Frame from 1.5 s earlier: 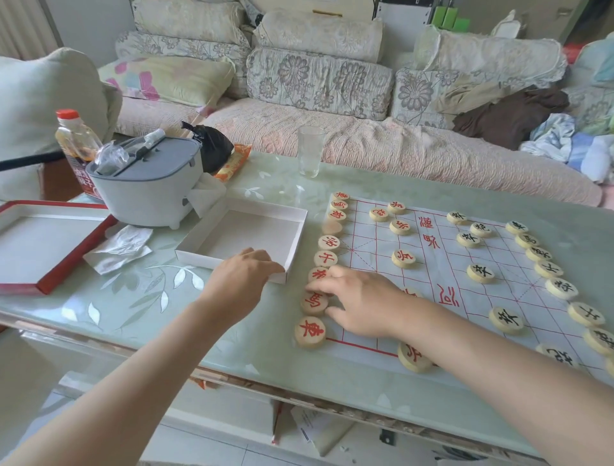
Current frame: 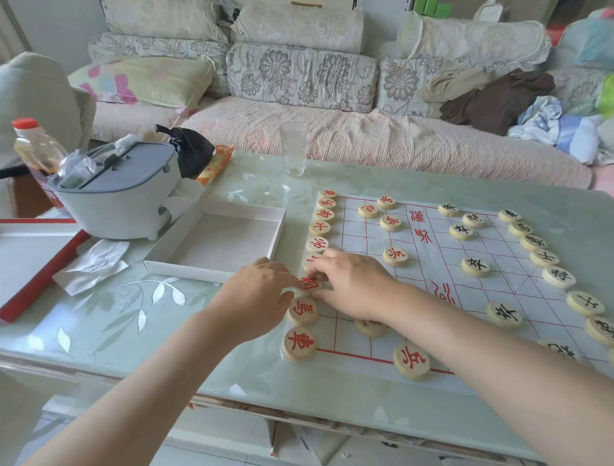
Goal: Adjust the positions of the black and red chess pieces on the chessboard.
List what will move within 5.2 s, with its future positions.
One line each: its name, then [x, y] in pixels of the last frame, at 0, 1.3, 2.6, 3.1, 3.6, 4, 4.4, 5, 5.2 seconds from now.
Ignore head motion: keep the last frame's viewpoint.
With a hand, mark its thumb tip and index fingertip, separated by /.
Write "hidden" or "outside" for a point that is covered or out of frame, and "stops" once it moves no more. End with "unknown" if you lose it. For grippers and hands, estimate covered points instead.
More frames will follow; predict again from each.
left hand: [293, 287]/[308, 282] [304, 316]/[301, 307] [294, 253]/[304, 246] [302, 258]/[314, 244] [306, 263]/[312, 250] [296, 241]/[311, 223] [295, 239]/[316, 233] [296, 222]/[310, 208] [295, 226]/[321, 209]
right hand: [307, 289]/[308, 276] [304, 317]/[307, 303] [323, 263]/[320, 250] [324, 260]/[328, 250] [317, 267]/[314, 254] [327, 240]/[330, 231] [314, 245]/[322, 236] [320, 221]/[333, 219] [313, 228]/[327, 223]

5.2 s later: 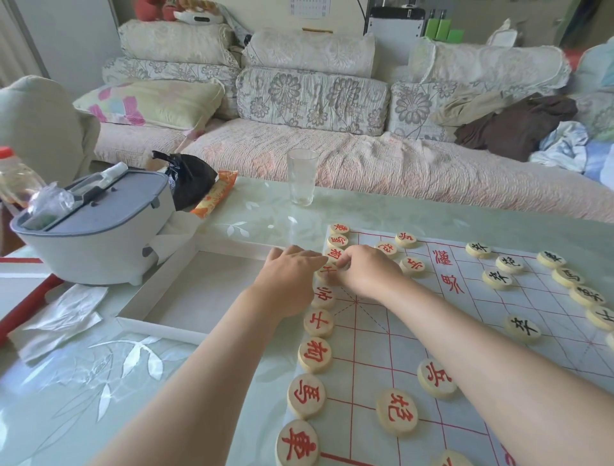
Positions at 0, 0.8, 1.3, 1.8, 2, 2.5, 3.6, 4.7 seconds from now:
red horse chess piece: [338, 240] [338, 240] [338, 240] [338, 240] [338, 240] [338, 240] [333, 214] [341, 234]
left hand: [301, 274]/[332, 252] [306, 270]/[332, 257] [306, 269]/[330, 262] [312, 243]/[325, 236] [315, 244]/[331, 238] [326, 253]/[332, 251] [332, 220]/[328, 218] [313, 230]/[322, 225]
right hand: [321, 274]/[338, 267] [327, 273]/[330, 264] [327, 277]/[328, 264] [346, 252]/[343, 245] [332, 256]/[338, 246] [336, 258]/[335, 246] [330, 226]/[335, 209] [333, 241]/[340, 237]

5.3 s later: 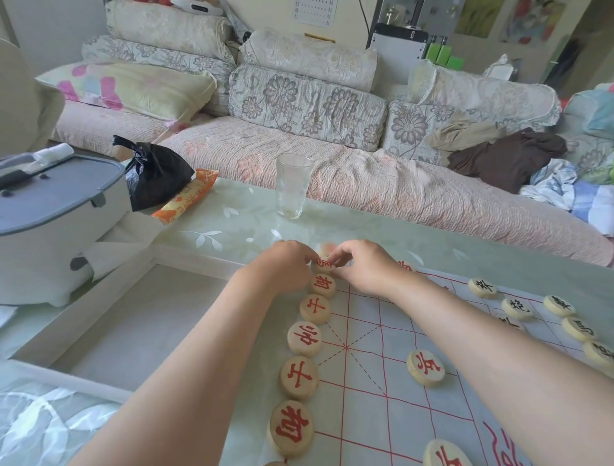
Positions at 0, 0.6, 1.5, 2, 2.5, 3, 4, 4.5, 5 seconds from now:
left hand: [297, 267]/[319, 254] [296, 265]/[321, 255] [356, 275]/[367, 263] [378, 274]/[374, 256] [387, 278]/[379, 260] [391, 278]/[382, 259] [400, 305]/[407, 296] [400, 305]/[411, 292] [408, 311]/[409, 290]
right hand: [324, 268]/[328, 262] [325, 247]/[330, 239] [374, 280]/[379, 267] [406, 267]/[398, 244] [397, 268]/[400, 256] [398, 269]/[399, 256] [424, 311]/[407, 289] [410, 307]/[412, 280] [409, 314]/[410, 296]

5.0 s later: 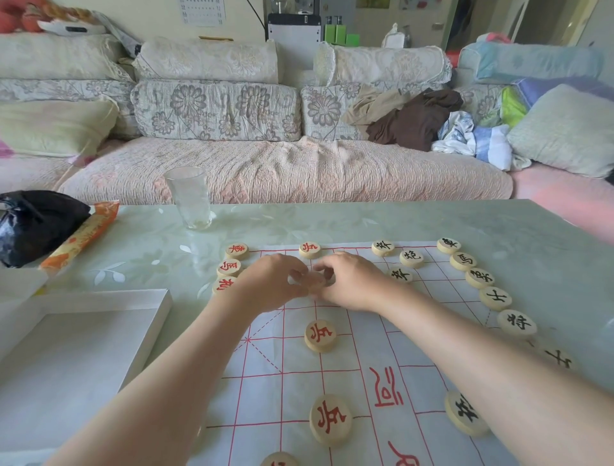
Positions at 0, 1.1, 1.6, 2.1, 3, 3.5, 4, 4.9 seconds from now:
left hand: [307, 290]/[308, 269] [305, 341]/[304, 309] [337, 316]/[337, 287] [418, 336]/[414, 297] [419, 339]/[414, 299] [458, 419]/[449, 378] [478, 439]/[456, 380] outside
right hand: [306, 292]/[311, 274] [323, 348]/[322, 308] [381, 297]/[372, 273] [432, 339]/[429, 303] [440, 338]/[426, 303] [503, 429]/[460, 372] [480, 437]/[464, 388] outside/[532, 449]

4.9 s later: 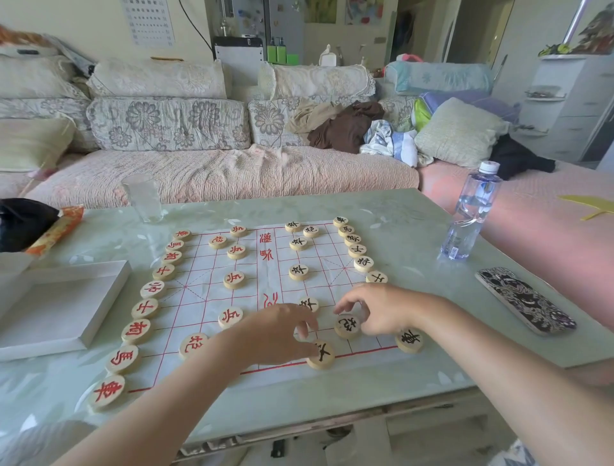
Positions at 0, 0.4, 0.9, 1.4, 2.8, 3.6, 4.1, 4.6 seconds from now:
left hand: [322, 346]/[320, 327] [331, 368]/[331, 334] [333, 372]/[325, 332] [319, 371]/[319, 336] [325, 370]/[320, 341] [405, 342]/[404, 322] [411, 332]/[408, 320] [388, 318]/[395, 305]
right hand: [366, 323]/[334, 314] [344, 333]/[342, 305] [339, 331]/[334, 309] [337, 329]/[330, 307] [335, 332]/[332, 311] [424, 339]/[419, 322] [417, 338]/[416, 318] [408, 323]/[403, 307]

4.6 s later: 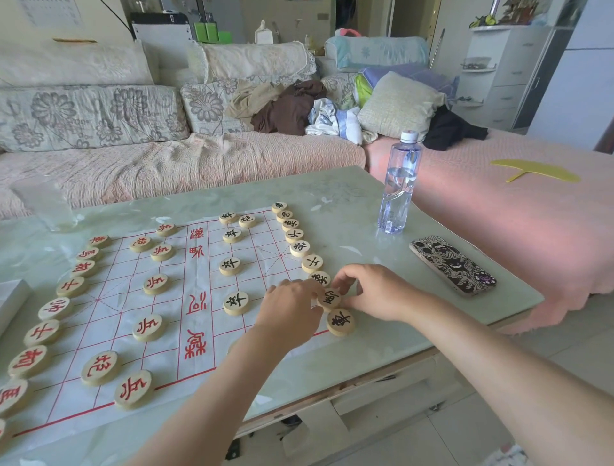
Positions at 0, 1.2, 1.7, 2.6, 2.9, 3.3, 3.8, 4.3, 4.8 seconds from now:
left hand: [317, 302]/[324, 287] [302, 284]/[315, 269] [306, 280]/[311, 271] [290, 263]/[306, 256] [291, 258]/[303, 248] [294, 257]/[301, 246] [299, 265]/[301, 252] [284, 249]/[292, 234] [283, 250]/[291, 237]
right hand: [338, 304]/[332, 289] [323, 280]/[320, 266] [325, 282]/[320, 269] [311, 261]/[309, 247] [317, 266]/[311, 250] [321, 262]/[308, 249] [316, 265]/[306, 251] [312, 243]/[307, 234] [305, 250]/[297, 235]

